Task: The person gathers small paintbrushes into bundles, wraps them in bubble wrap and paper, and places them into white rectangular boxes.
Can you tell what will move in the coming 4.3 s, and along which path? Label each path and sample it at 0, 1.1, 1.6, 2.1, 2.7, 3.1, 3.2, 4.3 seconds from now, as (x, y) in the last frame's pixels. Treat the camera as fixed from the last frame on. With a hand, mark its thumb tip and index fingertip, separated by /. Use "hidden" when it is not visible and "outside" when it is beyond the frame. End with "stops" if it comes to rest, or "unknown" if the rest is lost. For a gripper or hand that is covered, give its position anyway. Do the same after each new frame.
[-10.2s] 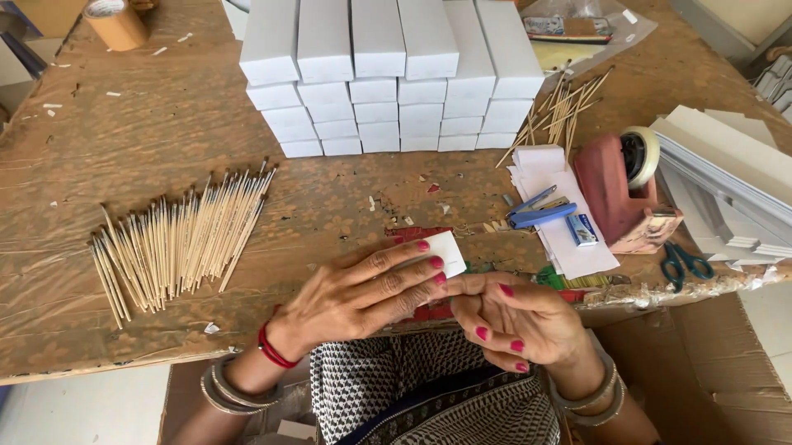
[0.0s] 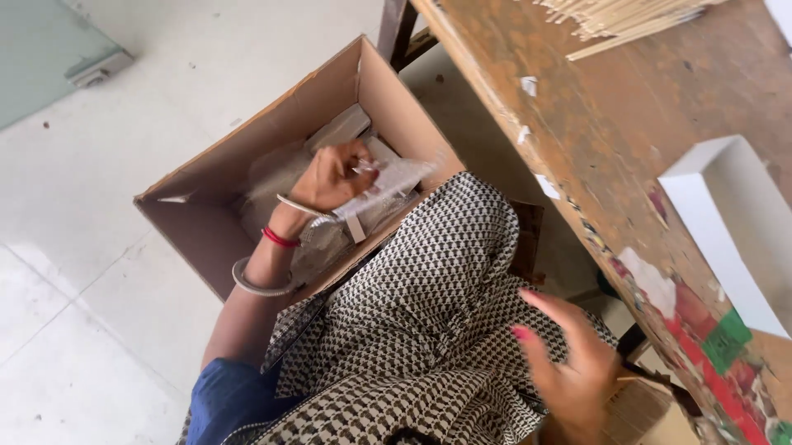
clear bubble wrap sheet: (386, 183) (735, 313) (673, 256) (709, 257) outside outside stops
left hand: (367, 181)/(365, 181) (762, 217)/outside (707, 168)/(701, 167) (701, 232)/(696, 200) (763, 223)/outside outside outside outside
right hand: (536, 333)/(557, 305) outside (768, 287)/(756, 287) (718, 288)/(746, 282) outside outside outside outside

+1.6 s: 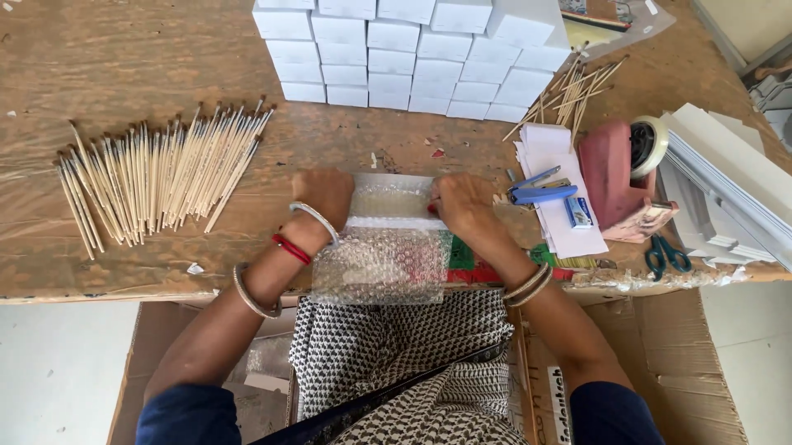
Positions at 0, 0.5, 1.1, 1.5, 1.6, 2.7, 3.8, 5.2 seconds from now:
closed white rectangular box: (525, 17) (525, 17) (525, 17) outside outside hidden outside outside
clear bubble wrap sheet: (384, 241) (385, 229) (420, 189) (414, 195) stops
white paper slip: (561, 198) (561, 198) (561, 198) (561, 198) (561, 198) (561, 198) (566, 209) (399, 180)
left hand: (336, 191)/(337, 192) (367, 223)/(347, 212) (371, 196)/(374, 168) outside outside (444, 198)/(456, 182) (543, 237)/(570, 229) (350, 174)/(349, 178)
right hand: (444, 197)/(439, 204) (419, 230)/(427, 210) (467, 187)/(460, 155) (510, 59)/outside (506, 49)/outside outside (568, 193)/(570, 193) (451, 195)/(440, 193)

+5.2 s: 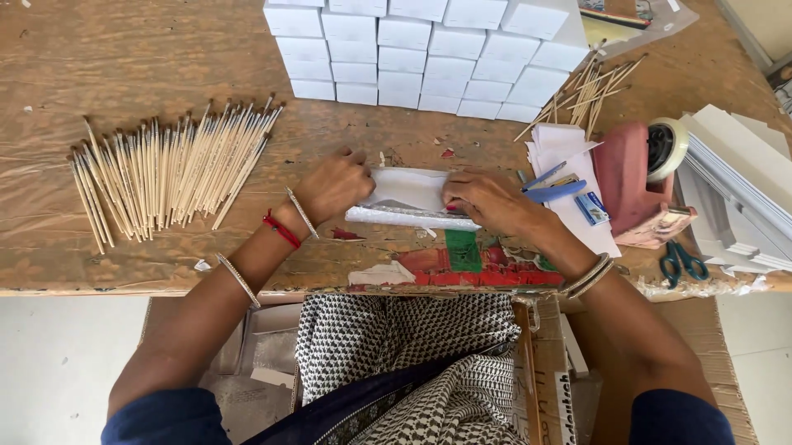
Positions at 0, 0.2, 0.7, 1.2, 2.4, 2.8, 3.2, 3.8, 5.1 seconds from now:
white paper slip: (406, 192) (423, 197) (450, 199) (438, 200) (385, 201) stops
small blue staple box: (592, 208) (592, 208) (534, 193) (471, 177) (410, 206) stops
bundle of small paintbrushes: (220, 163) (220, 163) (220, 163) (220, 163) (217, 138) (199, 133) (188, 96) (198, 169) (441, 426)
left hand: (357, 181)/(355, 186) (387, 192)/(396, 194) (414, 216)/(430, 199) (415, 213)/(419, 191) (218, 139)/(195, 135) (220, 160)/(188, 146) (194, 131)/(167, 99) (240, 197)/(237, 187) (426, 404)/(449, 377)
right hand: (461, 206)/(449, 203) (454, 216)/(451, 211) (587, 199)/(596, 194) (487, 185)/(489, 161) (490, 243)/(491, 237) (480, 247)/(482, 245) (477, 251)/(474, 247) (484, 249)/(482, 244) outside/(426, 436)

